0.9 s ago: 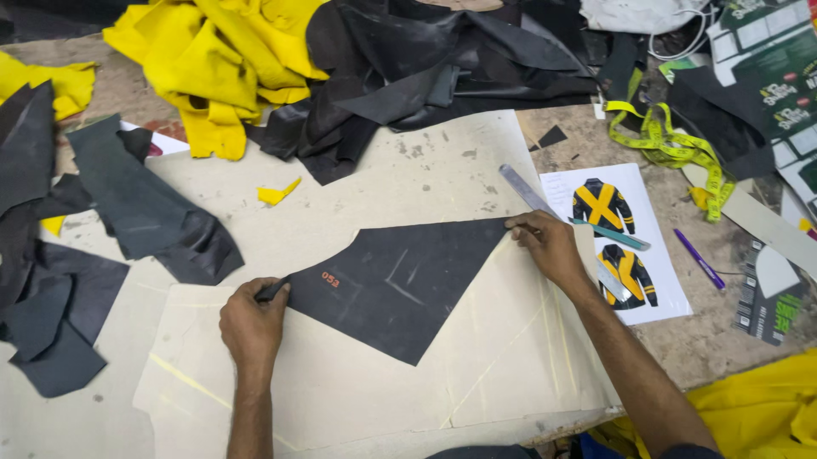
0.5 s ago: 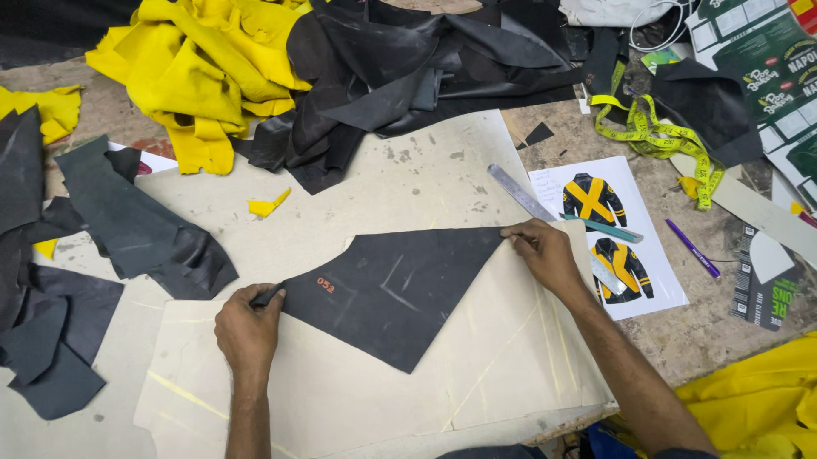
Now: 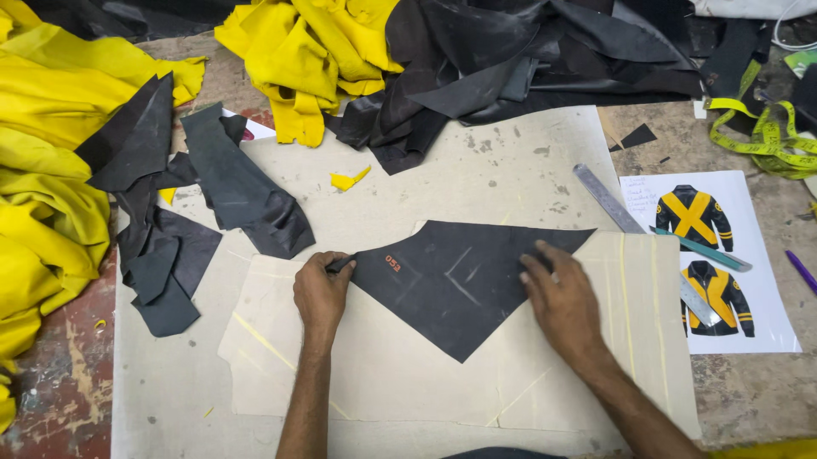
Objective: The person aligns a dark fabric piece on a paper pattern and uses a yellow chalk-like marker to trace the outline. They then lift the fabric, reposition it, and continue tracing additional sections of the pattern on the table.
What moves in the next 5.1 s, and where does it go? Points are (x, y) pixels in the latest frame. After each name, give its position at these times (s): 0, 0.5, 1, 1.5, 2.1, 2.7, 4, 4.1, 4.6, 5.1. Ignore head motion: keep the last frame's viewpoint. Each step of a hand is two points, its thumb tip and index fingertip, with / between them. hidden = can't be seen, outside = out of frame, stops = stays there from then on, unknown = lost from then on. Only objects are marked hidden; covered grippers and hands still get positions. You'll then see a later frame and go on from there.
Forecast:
cream paper pattern with yellow lines: (462, 334) (468, 335) (471, 333) (470, 334) (466, 335) (464, 338) (446, 323) (454, 330) stops
left hand: (351, 264)/(343, 260) (348, 267)/(342, 264) (395, 325)/(396, 312) (354, 276)/(342, 262) (350, 274)/(344, 264) (353, 275)/(345, 265) (350, 247)/(344, 238) stops
right hand: (523, 281)/(527, 256) (461, 324)/(471, 268) (463, 327)/(472, 271) (463, 327)/(471, 272) (534, 272)/(541, 243) (564, 252)/(577, 236) (553, 264)/(573, 247) (552, 267)/(572, 250) (558, 268)/(578, 251) (558, 268)/(579, 252)

